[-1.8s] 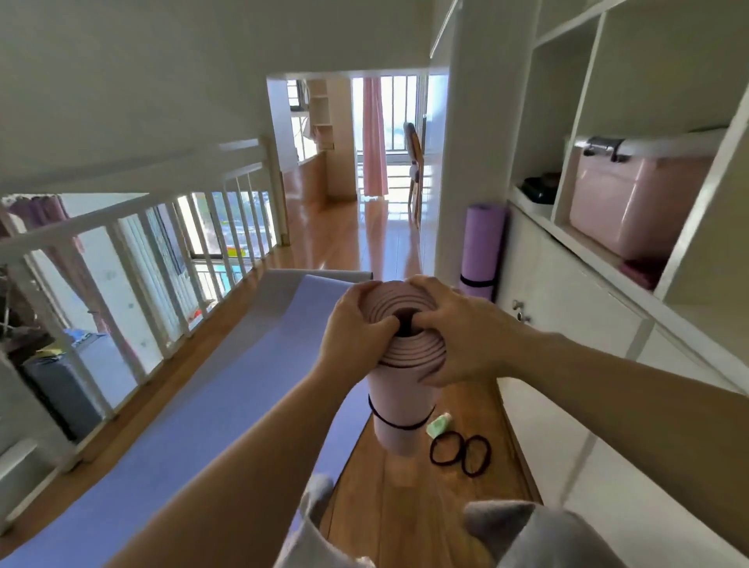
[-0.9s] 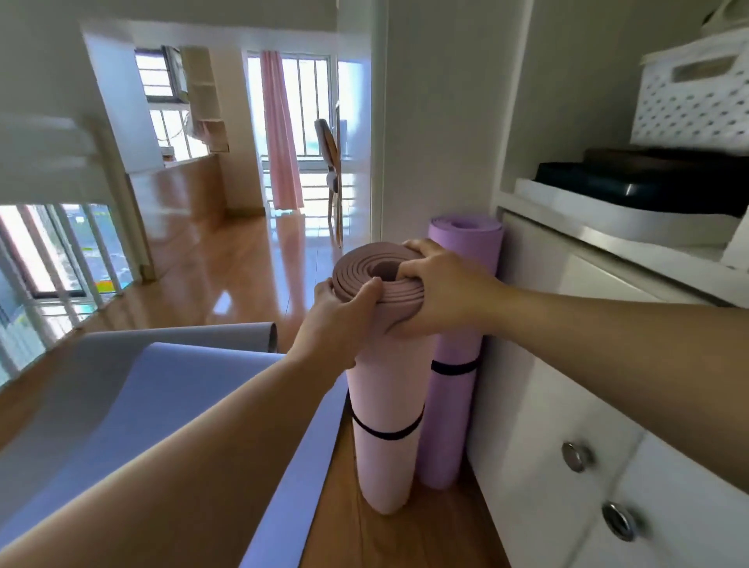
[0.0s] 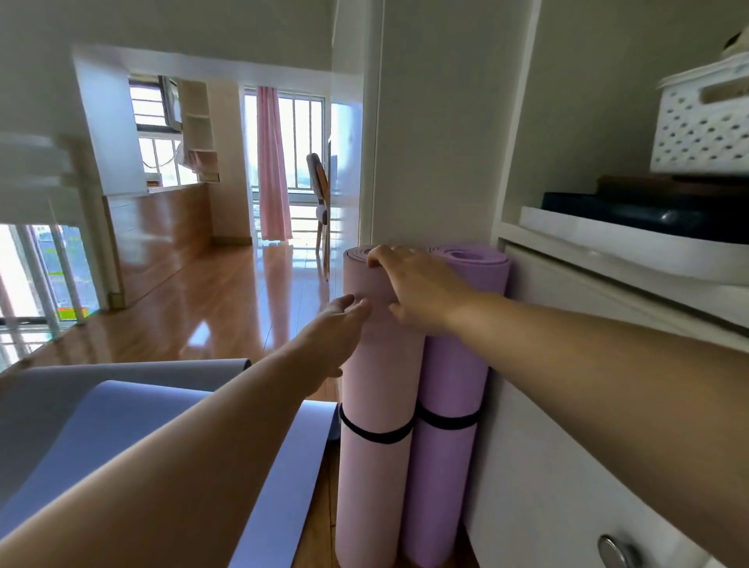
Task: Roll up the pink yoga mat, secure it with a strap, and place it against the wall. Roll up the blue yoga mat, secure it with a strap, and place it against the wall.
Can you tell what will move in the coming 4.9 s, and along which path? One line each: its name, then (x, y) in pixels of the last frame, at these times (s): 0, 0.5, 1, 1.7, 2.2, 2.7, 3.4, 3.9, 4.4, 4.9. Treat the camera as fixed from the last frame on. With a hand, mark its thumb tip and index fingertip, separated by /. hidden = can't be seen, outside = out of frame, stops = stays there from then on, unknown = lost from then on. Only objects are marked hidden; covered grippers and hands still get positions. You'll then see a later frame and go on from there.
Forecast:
rolled pink yoga mat with black strap: (379, 408) (374, 410) (382, 546) stops
blue yoga mat: (111, 445) (111, 445) (111, 445) (111, 445) (111, 445) (111, 445) outside hidden outside outside
left hand: (367, 296)/(355, 292) (360, 305)/(336, 295) (329, 336)/(311, 324) unknown
right hand: (392, 299)/(370, 260) (392, 321)/(355, 257) (346, 354)/(317, 331) unknown

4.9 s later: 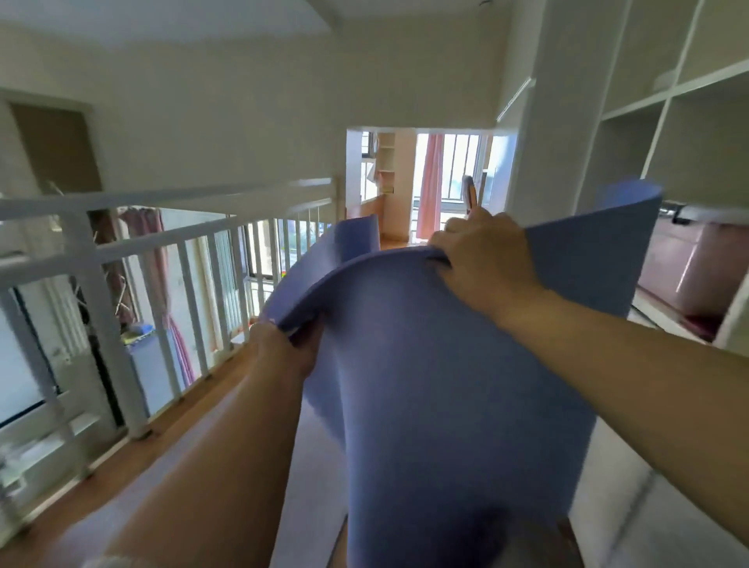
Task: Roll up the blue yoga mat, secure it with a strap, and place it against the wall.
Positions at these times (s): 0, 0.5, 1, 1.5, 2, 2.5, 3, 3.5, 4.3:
blue yoga mat: (445, 375) (376, 445) (314, 471) (318, 479) (332, 478) (321, 491) (288, 459) (299, 452) (374, 437)
left hand: (273, 311)/(287, 311) (235, 350)/(214, 369) (294, 409)/(314, 371) (265, 370)/(280, 297) (258, 370)/(266, 353) (234, 332)/(192, 336) (223, 365)/(246, 351) (214, 337)/(235, 330) (348, 383)/(346, 314)
right hand: (438, 255)/(442, 249) (355, 369)/(365, 357) (308, 411)/(311, 332) (315, 391)/(310, 366) (325, 457)/(310, 393) (323, 420)/(328, 413) (302, 431)/(310, 370) (337, 453)/(316, 391) (413, 332)/(401, 329)

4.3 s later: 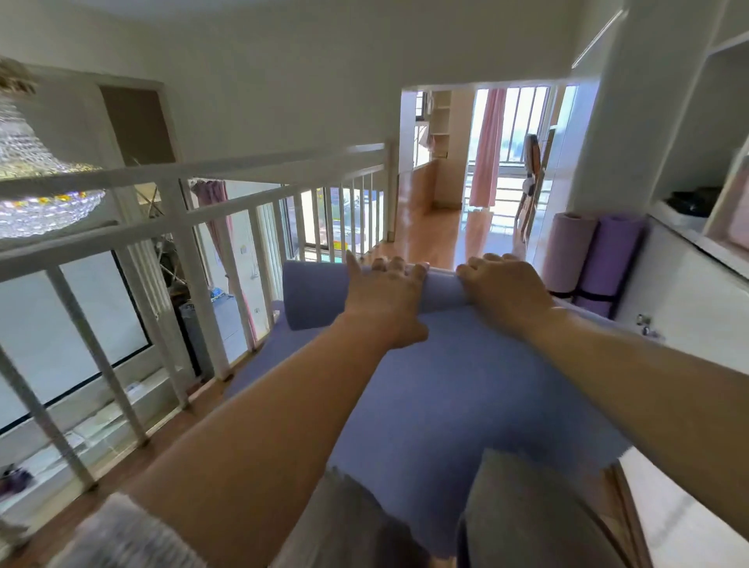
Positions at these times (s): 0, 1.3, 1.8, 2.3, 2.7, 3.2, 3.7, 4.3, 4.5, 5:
blue yoga mat: (439, 381) (443, 405) (418, 421) (405, 388) (410, 321) (396, 390) (431, 399) (437, 427) (441, 434) (414, 404)
left hand: (423, 324)/(420, 263) (434, 357)/(439, 347) (458, 426)/(454, 386) (386, 346)/(384, 329) (362, 304)/(372, 281) (478, 461)/(472, 421) (451, 445)/(447, 430) (443, 493)/(444, 491) (446, 484)/(451, 475) (381, 341)/(388, 338)
right hand: (484, 281)/(472, 279) (515, 413)/(512, 373) (533, 430)/(518, 417) (480, 350)/(472, 347) (483, 243)/(465, 240) (488, 489)/(473, 431) (484, 472)/(492, 417) (498, 539)/(489, 488) (499, 556)/(497, 495) (470, 386)/(477, 383)

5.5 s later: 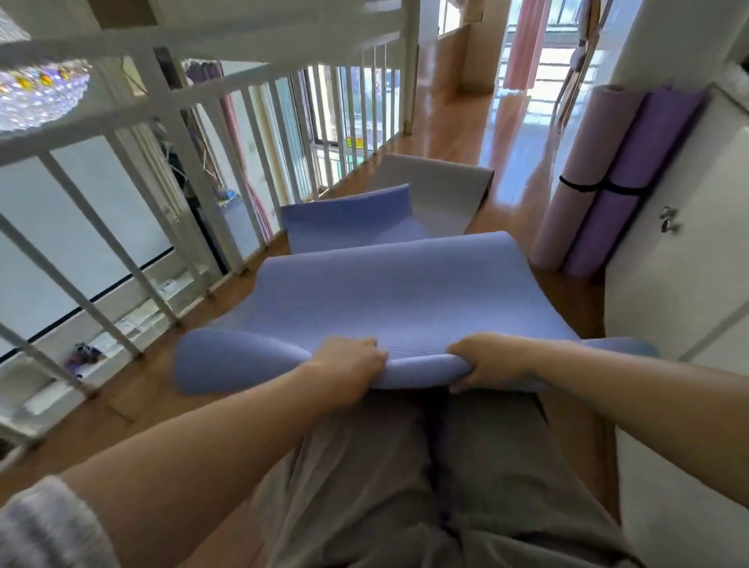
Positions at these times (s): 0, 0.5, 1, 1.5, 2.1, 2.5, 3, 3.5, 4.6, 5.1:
blue yoga mat: (398, 299) (409, 306) (414, 338) (425, 356) (420, 328) (418, 330) (426, 336) (421, 342) (407, 343) (406, 343)
left hand: (370, 377)/(377, 359) (448, 379)/(425, 356) (432, 413)/(435, 392) (428, 423)/(423, 414) (420, 380)/(414, 382) (412, 400)/(402, 383) (412, 385)/(402, 373) (397, 389)/(399, 381) (390, 403)/(376, 385) (393, 385)/(375, 386)
right hand: (447, 388)/(449, 368) (439, 382)/(462, 350) (465, 422)/(470, 399) (475, 422)/(500, 423) (471, 374)/(507, 387) (472, 355)/(502, 379) (494, 386)/(499, 379) (493, 386)/(498, 393) (484, 404)/(510, 385) (491, 356)/(510, 381)

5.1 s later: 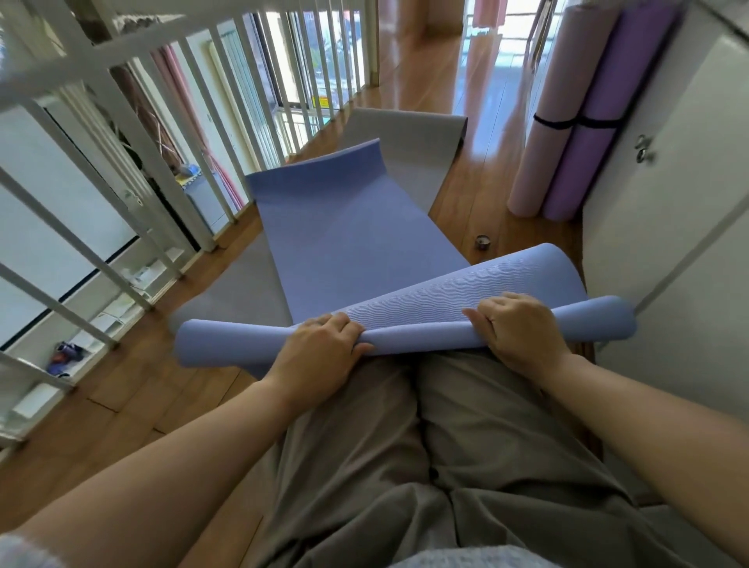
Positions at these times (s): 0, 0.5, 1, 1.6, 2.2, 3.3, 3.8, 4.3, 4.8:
blue yoga mat: (380, 299) (387, 311) (377, 292) (387, 294) (377, 289) (370, 309) (371, 308) (373, 298) (376, 320)
left hand: (369, 343)/(352, 346) (372, 353)/(365, 352) (372, 341)/(370, 338) (375, 334)/(374, 329) (382, 330)/(354, 322) (371, 363)/(362, 354) (375, 349)/(359, 346) (363, 375)/(356, 343) (349, 434)/(362, 398)
right hand: (467, 302)/(489, 326) (470, 313)/(500, 347) (449, 297)/(471, 315) (452, 354)/(470, 326) (428, 336)/(454, 310) (425, 347)/(443, 336) (420, 371)/(438, 332) (426, 347)/(429, 322) (438, 415)/(440, 367)

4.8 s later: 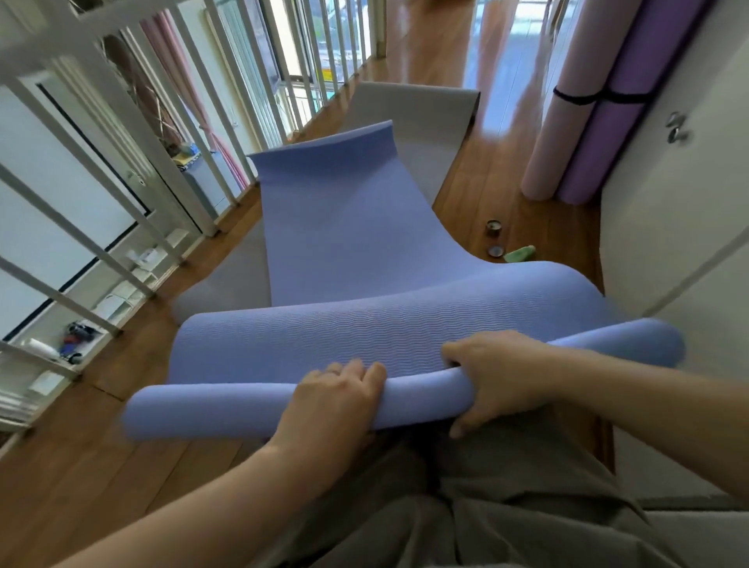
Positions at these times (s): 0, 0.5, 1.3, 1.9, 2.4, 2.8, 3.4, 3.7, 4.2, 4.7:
blue yoga mat: (380, 322) (377, 309) (371, 297) (385, 275) (380, 315) (385, 312) (372, 300) (374, 295) (371, 274) (382, 329)
left hand: (351, 444)/(365, 406) (385, 394)/(391, 349) (387, 366)/(389, 328) (362, 328)/(369, 280) (410, 413)/(404, 342) (411, 395)/(396, 348) (387, 368)/(393, 316) (391, 349)/(397, 297) (390, 304)/(403, 270) (406, 402)/(411, 352)
right hand: (447, 429)/(449, 374) (432, 393)/(421, 355) (424, 364)/(416, 318) (430, 316)/(429, 283) (442, 409)/(430, 370) (433, 386)/(422, 345) (420, 364)/(408, 326) (428, 355)/(413, 309) (428, 341)/(421, 299) (452, 422)/(433, 365)

